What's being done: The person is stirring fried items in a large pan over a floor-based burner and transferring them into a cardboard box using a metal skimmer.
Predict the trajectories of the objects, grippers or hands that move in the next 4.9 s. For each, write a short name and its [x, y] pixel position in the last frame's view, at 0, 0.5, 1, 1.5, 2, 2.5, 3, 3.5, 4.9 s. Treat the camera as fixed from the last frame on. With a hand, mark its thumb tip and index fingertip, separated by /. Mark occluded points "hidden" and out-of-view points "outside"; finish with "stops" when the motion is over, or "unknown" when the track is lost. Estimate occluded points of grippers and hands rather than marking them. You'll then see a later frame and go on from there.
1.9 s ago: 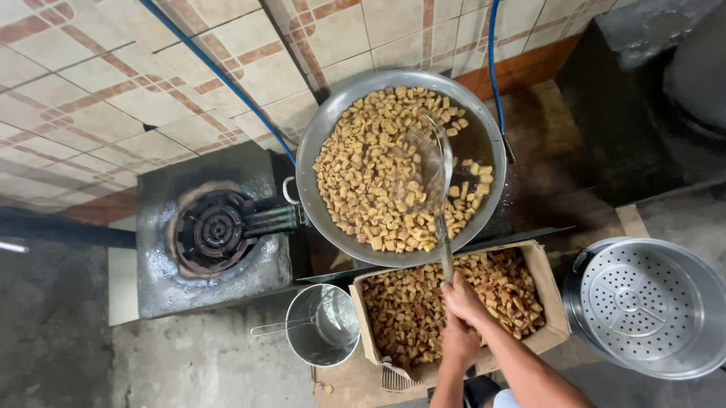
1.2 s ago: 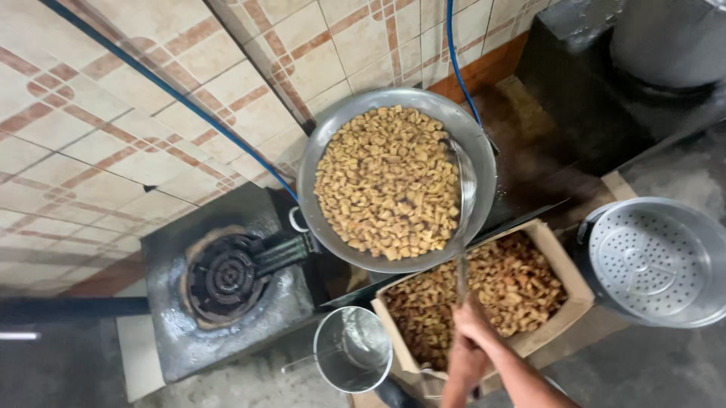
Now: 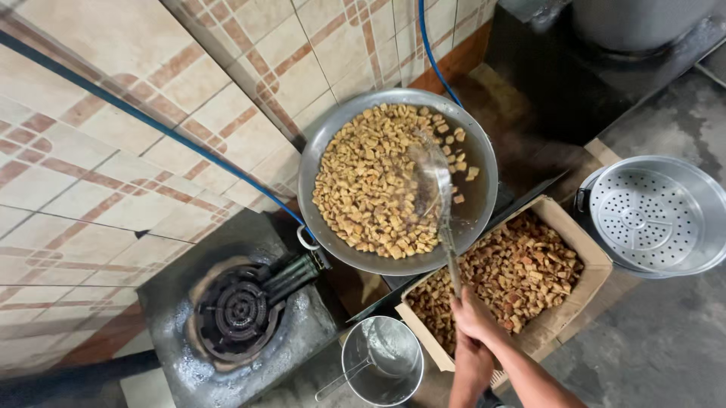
long-handled metal wire skimmer: [441, 210] [467, 248] [393, 242] [410, 244] [431, 249] [387, 277] [344, 241] [384, 253] [420, 266]
left hand: [488, 336]/[472, 309] [457, 372]/[448, 361] [329, 363]/[331, 323] [360, 363]/[357, 325] [385, 376]/[386, 351] [295, 361]/[305, 333] [249, 352]/[260, 312] [326, 359]/[322, 331] [395, 375]/[400, 343]
right hand: [452, 297]/[462, 286] [439, 323]/[461, 316] [351, 313]/[357, 314] [366, 312]/[369, 317] [392, 326]/[405, 325] [327, 322]/[336, 323] [289, 303]/[293, 307] [335, 313]/[336, 316] [426, 355]/[444, 333]

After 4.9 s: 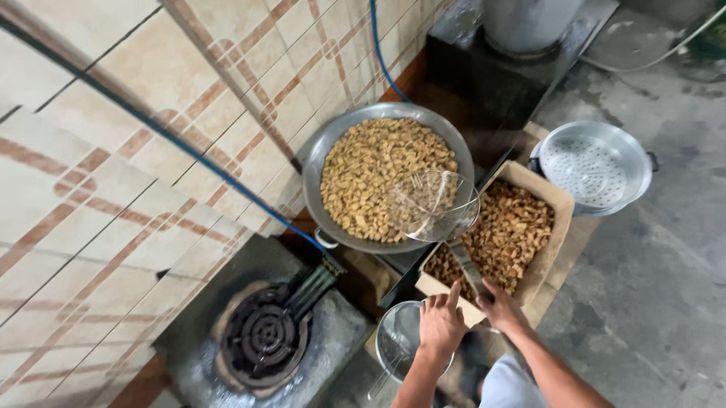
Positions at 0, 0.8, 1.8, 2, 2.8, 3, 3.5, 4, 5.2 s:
long-handled metal wire skimmer: [445, 227] [461, 188] [467, 168] [464, 153] [420, 146] [395, 139] [390, 143] [386, 151] [387, 187]
left hand: [459, 311]/[455, 283] [503, 246]/[490, 229] [515, 218]/[491, 199] [526, 208]/[502, 192] [490, 219]/[468, 203] [483, 221]/[463, 210] [459, 217]/[442, 205] [441, 225]/[428, 215] [445, 235]/[425, 222]
right hand: [474, 297]/[482, 275] [528, 233]/[520, 218] [535, 201]/[525, 191] [523, 182]/[515, 170] [471, 162]/[466, 156] [444, 158]/[439, 152] [436, 157]/[430, 154] [441, 163]/[433, 160] [451, 190]/[438, 183]

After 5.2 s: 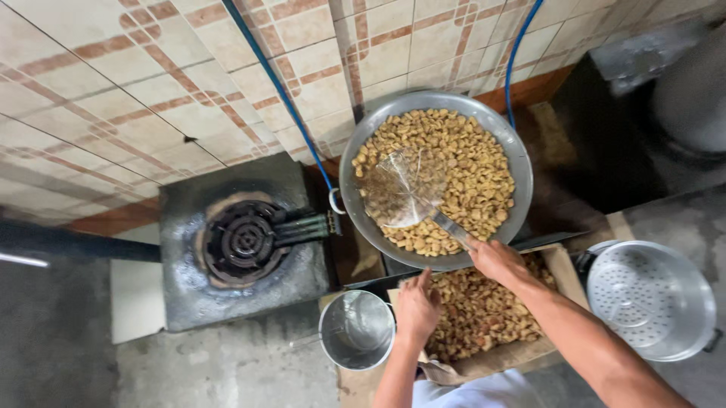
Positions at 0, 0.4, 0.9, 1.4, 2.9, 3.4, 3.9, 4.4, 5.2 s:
long-handled metal wire skimmer: [422, 205] [440, 225] [476, 232] [506, 231] [466, 175] [435, 202] [443, 224] [486, 230] [518, 218]
left hand: [436, 293]/[428, 268] [460, 294]/[443, 256] [509, 309]/[492, 282] [540, 316]/[523, 290] [462, 300]/[454, 273] [443, 301]/[436, 273] [457, 302]/[448, 272] [503, 308]/[488, 280] [553, 310]/[534, 280]
right hand: [477, 252]/[472, 235] [499, 274]/[494, 255] [541, 265]/[529, 248] [566, 261]/[555, 248] [502, 236]/[505, 226] [478, 252]/[479, 239] [500, 273]/[497, 254] [555, 269]/[545, 250] [594, 271]/[589, 253]

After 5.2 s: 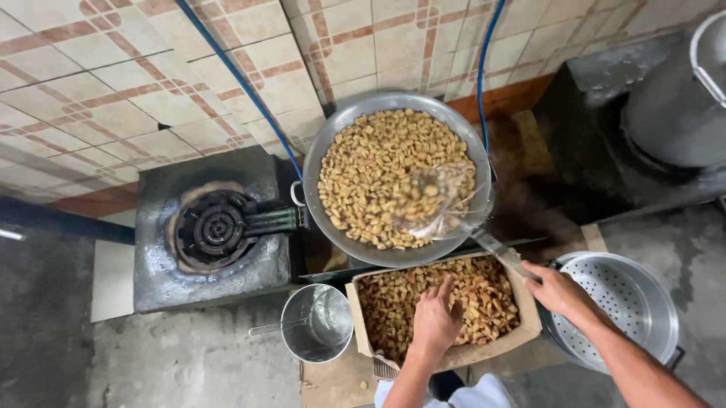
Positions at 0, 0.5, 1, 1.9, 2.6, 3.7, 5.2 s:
long-handled metal wire skimmer: [457, 218] [449, 189] [409, 168] [385, 210] [426, 233] [477, 194] [442, 200]
left hand: [460, 304]/[448, 275] [426, 300]/[421, 274] [382, 295]/[380, 271] [367, 291]/[364, 267] [445, 321]/[437, 299] [503, 314]/[503, 295] [476, 323]/[447, 293]
right hand: [521, 272]/[521, 255] [486, 253]/[492, 239] [431, 221]/[438, 213] [429, 265]/[433, 251] [462, 279]/[465, 258] [477, 263]/[494, 244] [446, 271]/[449, 276]

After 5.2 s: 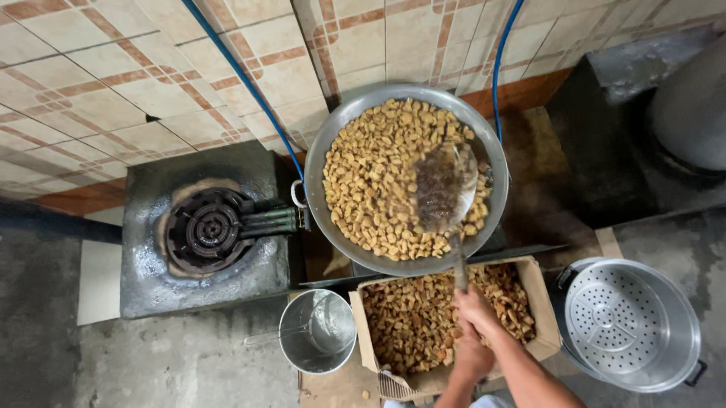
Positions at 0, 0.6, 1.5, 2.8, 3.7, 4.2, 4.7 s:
long-handled metal wire skimmer: [451, 215] [493, 147] [434, 205] [459, 161] [443, 173] [449, 113] [434, 140]
left hand: [489, 348]/[457, 314] [474, 314]/[459, 286] [582, 360]/[507, 307] [580, 236]/[550, 214] [588, 223]/[529, 224] [569, 169]/[518, 160] [518, 225]/[479, 215]
right hand: [456, 290]/[460, 295] [527, 219]/[535, 219] [499, 288]/[500, 286] [513, 210]/[512, 201] [513, 211]/[518, 213] [525, 124]/[522, 118] [506, 143]/[498, 139]

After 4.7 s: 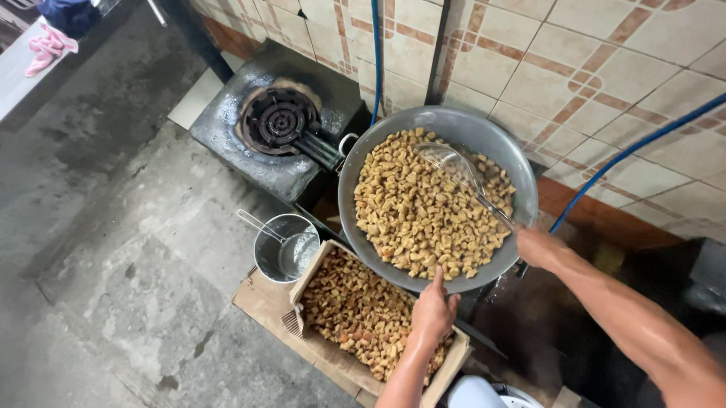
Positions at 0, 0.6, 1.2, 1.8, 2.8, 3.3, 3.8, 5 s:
long-handled metal wire skimmer: [471, 188] [472, 225] [479, 161] [451, 167] [455, 184] [413, 148] [452, 181] [517, 202]
left hand: [457, 300]/[437, 267] [450, 318]/[431, 281] [467, 292]/[445, 268] [460, 294]/[439, 274] [449, 302]/[432, 283] [468, 274]/[447, 254] [464, 275]/[446, 257] [535, 347]/[511, 303]
right hand: [524, 240]/[523, 232] [536, 303]/[532, 299] [549, 199]/[549, 194] [513, 182]/[515, 183] [527, 221]/[518, 212] [486, 153]/[468, 133] [561, 195]/[530, 174] [501, 302]/[520, 279]

